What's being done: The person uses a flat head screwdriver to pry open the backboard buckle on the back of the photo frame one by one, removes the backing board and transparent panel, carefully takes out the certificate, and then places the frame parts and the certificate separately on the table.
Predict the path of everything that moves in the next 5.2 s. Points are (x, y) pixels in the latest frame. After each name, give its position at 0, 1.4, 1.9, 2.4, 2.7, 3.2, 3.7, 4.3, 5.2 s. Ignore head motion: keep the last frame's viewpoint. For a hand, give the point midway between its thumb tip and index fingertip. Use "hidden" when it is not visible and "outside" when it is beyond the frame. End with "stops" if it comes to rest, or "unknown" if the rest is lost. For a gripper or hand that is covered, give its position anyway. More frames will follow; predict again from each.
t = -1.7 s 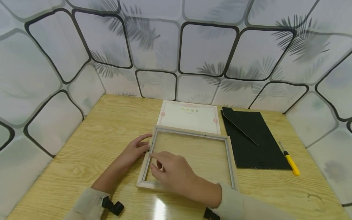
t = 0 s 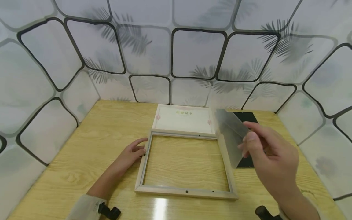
transparent panel: (230, 137) hidden hidden (260, 154) (258, 157) (252, 158) (251, 160) (255, 155) (247, 138)
wooden photo frame: (185, 162) (185, 162) (185, 162) (186, 162) (186, 167) stops
left hand: (147, 143) (146, 143) (146, 146) (148, 148) (148, 149) (146, 149) stops

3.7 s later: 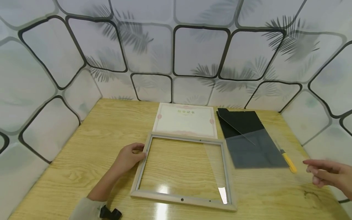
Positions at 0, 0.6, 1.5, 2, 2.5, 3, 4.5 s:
transparent panel: (254, 160) (258, 156) (249, 138) (223, 126) (199, 119) (179, 118) (143, 118)
right hand: (308, 165) (318, 157) (305, 145) (271, 134) (244, 123) (220, 117) (179, 120)

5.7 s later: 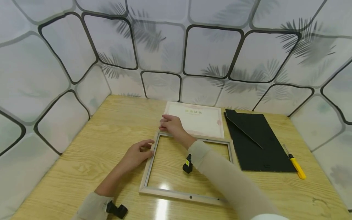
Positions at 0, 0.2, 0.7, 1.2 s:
right hand: (162, 119) (158, 118) (154, 119) unknown

